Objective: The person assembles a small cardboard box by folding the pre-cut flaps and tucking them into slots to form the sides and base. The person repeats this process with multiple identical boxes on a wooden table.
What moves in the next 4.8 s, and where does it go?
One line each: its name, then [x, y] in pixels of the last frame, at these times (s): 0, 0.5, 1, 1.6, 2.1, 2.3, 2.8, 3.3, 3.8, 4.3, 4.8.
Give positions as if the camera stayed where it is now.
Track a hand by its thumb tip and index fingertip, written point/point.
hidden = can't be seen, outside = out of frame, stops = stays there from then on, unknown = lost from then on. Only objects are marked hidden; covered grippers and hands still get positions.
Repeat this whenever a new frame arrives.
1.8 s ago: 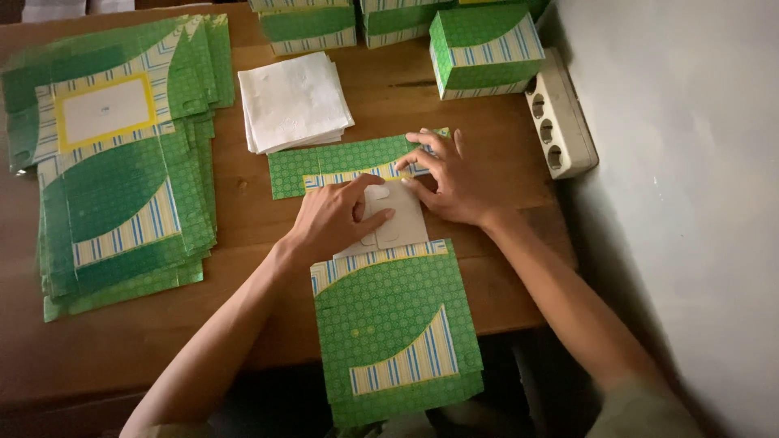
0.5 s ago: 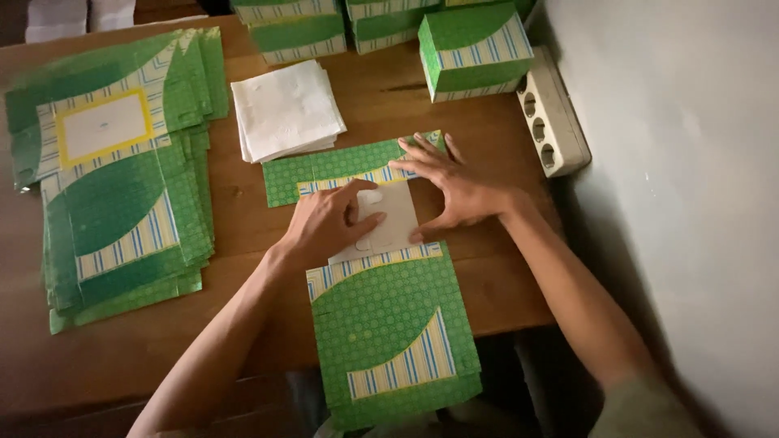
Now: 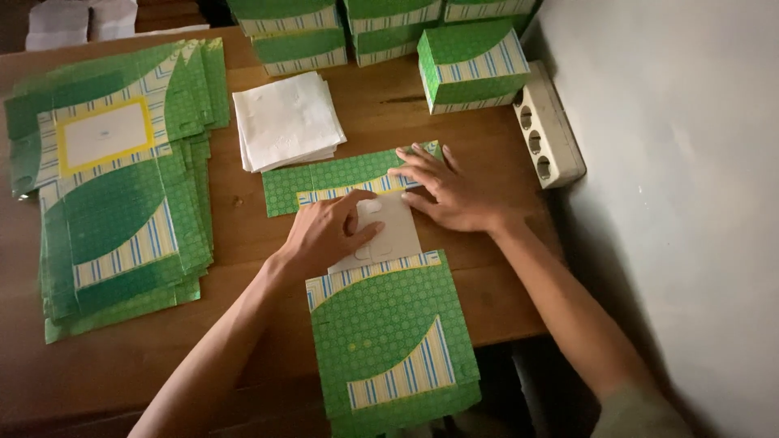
left hand: [374, 230]/[372, 200] [373, 229]/[373, 200] [373, 228]/[373, 198] [374, 228]/[374, 199] [372, 230]/[373, 200] [373, 229]/[373, 200] [370, 228]/[374, 198] [325, 167]/[337, 174] [308, 206]/[310, 188] [316, 238]/[319, 192] [328, 271]/[325, 186]
right hand: [398, 198]/[388, 176] [402, 249]/[389, 173] [403, 258]/[387, 174] [400, 194]/[393, 179] [399, 246]/[393, 177] [404, 259]/[390, 177] [396, 230]/[394, 178] [389, 229]/[349, 220] [369, 235]/[352, 221] stops

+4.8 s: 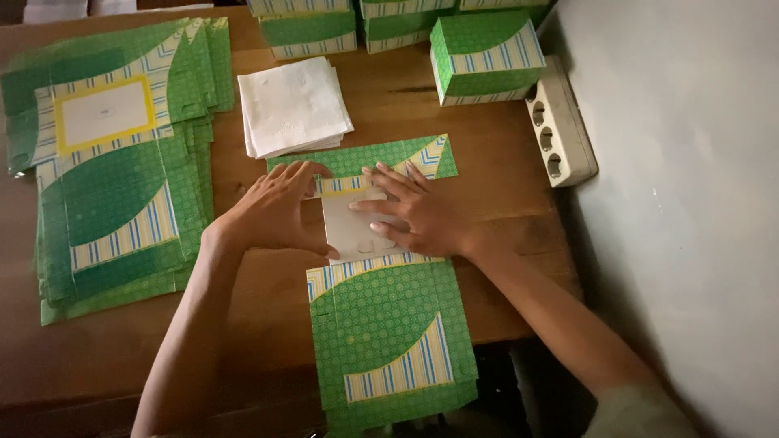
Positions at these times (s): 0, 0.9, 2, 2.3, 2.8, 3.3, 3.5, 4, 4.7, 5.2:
green patterned cardboard box blank: [380, 273] [380, 272] [381, 273] [381, 273] [381, 273] [377, 278] [383, 281] [345, 274] [376, 280] [365, 272]
left hand: [330, 263]/[329, 175] [316, 209]/[321, 172] [324, 242]/[324, 158] [316, 212]/[323, 157] [318, 233]/[325, 163] [317, 214]/[324, 177] [397, 292]/[332, 197] [235, 217]/[256, 244] [454, 336]/[460, 323] [408, 276]/[398, 230]
right hand: [373, 226]/[353, 211] [372, 227]/[353, 210] [374, 226]/[354, 209] [373, 226]/[353, 211] [373, 226]/[354, 210] [384, 245]/[375, 200] [444, 223]/[422, 184] [458, 190]/[454, 164] [471, 148]/[471, 168] [450, 158]/[451, 154]

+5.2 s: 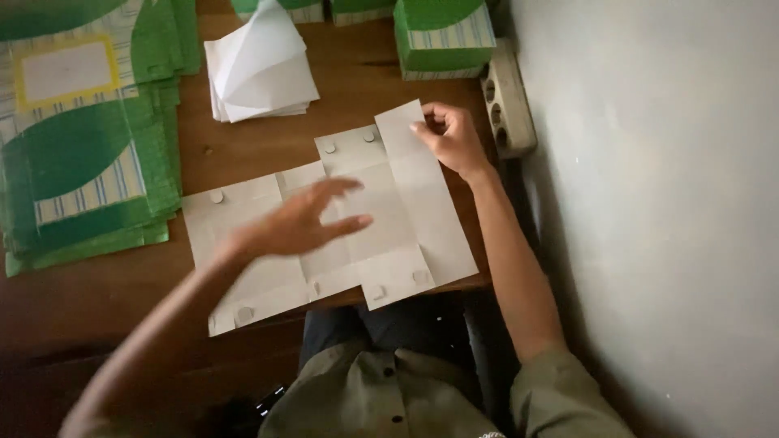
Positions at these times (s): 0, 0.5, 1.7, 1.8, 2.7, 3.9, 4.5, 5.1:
green patterned cardboard box blank: [331, 229] [336, 221] [330, 185] [329, 183] [317, 187] stops
left hand: [366, 225]/[360, 187] [362, 189]/[338, 117] [397, 228]/[398, 155] [397, 230]/[396, 155] [391, 199]/[391, 144] stops
right hand: [410, 124]/[411, 121] [413, 124]/[414, 122] [440, 97]/[446, 125] [440, 93]/[445, 126] [401, 139]/[419, 107] [394, 212]/[394, 122] [391, 134]/[404, 102] [399, 207]/[401, 110]

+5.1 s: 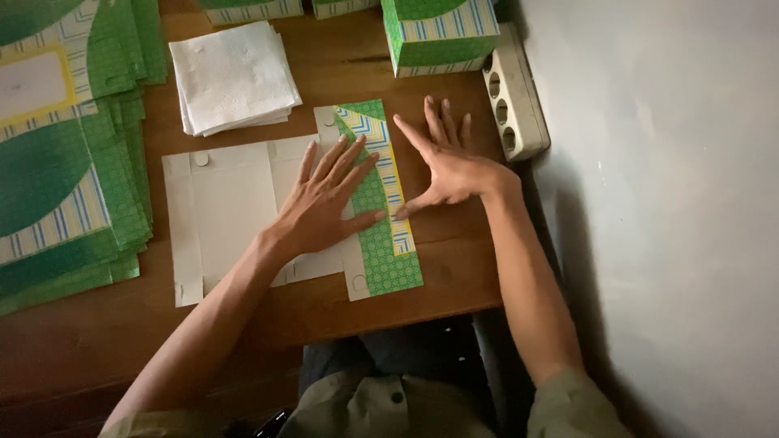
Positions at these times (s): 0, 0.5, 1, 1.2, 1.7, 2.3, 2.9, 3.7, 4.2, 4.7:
green patterned cardboard box blank: [298, 208] [298, 208] [298, 209] [298, 209] [298, 207] [297, 207] [300, 210] [328, 216] [332, 151] [338, 225]
left hand: [385, 216]/[379, 155] [385, 218]/[378, 156] [385, 217]/[379, 156] [383, 215]/[379, 152] [384, 215]/[378, 155] [386, 218]/[379, 157] [359, 175]/[348, 123] [320, 165]/[338, 158] [79, 119]/[90, 108] [260, 129]/[261, 90]
right hand: [395, 227]/[393, 116] [389, 202]/[393, 117] [386, 149]/[391, 108] [387, 146]/[393, 110] [397, 209]/[392, 112] [387, 185]/[389, 119] [376, 194]/[362, 134] [456, 165]/[458, 170] [525, 152]/[536, 143] [456, 201]/[460, 190]

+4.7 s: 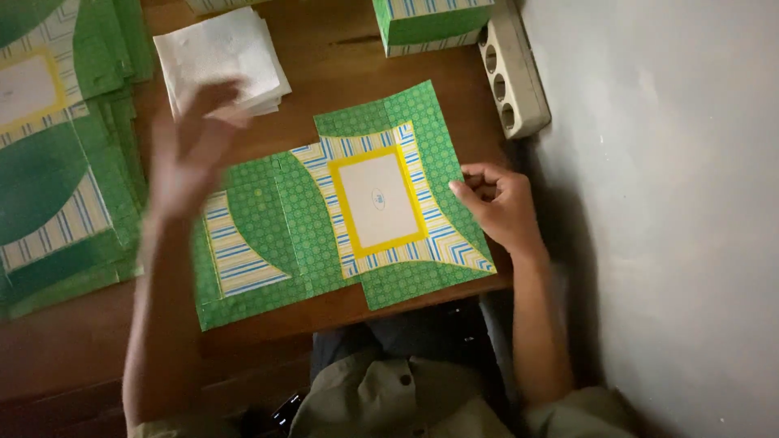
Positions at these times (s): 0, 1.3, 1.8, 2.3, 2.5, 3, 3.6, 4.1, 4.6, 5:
green patterned cardboard box blank: [335, 217] [312, 221] stops
left hand: [241, 127]/[241, 85] [392, 231]/[381, 160] stops
right hand: [453, 186]/[457, 174] [421, 233]/[423, 207] [408, 196]/[418, 163] [401, 158]/[428, 145] [406, 179]/[428, 149] [427, 252]/[441, 193] [410, 193]/[428, 148] [391, 144]/[428, 123] [406, 193]/[425, 154] [417, 236]/[431, 194]

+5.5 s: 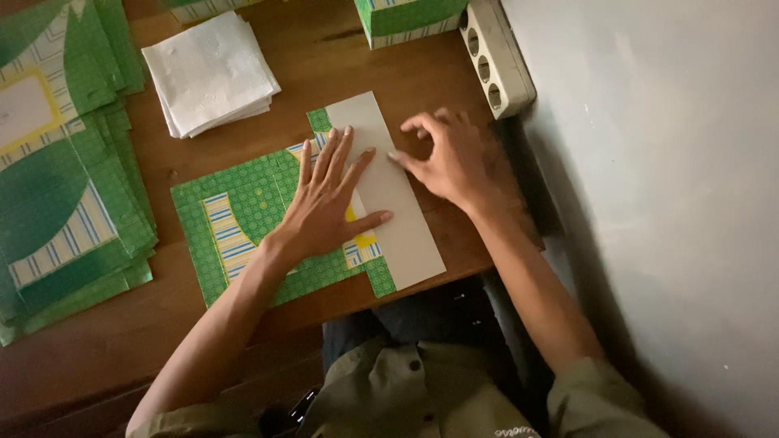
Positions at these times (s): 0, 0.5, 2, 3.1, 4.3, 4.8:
green patterned cardboard box blank: [313, 215] [314, 216] [339, 186] [317, 187] [320, 186] [321, 205]
left hand: [392, 220]/[375, 153] [393, 220]/[375, 153] [267, 151]/[315, 115] [217, 102]/[207, 93] [377, 312]/[363, 262] [388, 312]/[364, 266]
right hand: [396, 156]/[406, 130] [395, 157]/[400, 128] [448, 130]/[427, 94] [380, 288]/[340, 291] [438, 257]/[425, 235] [414, 268]/[413, 237]

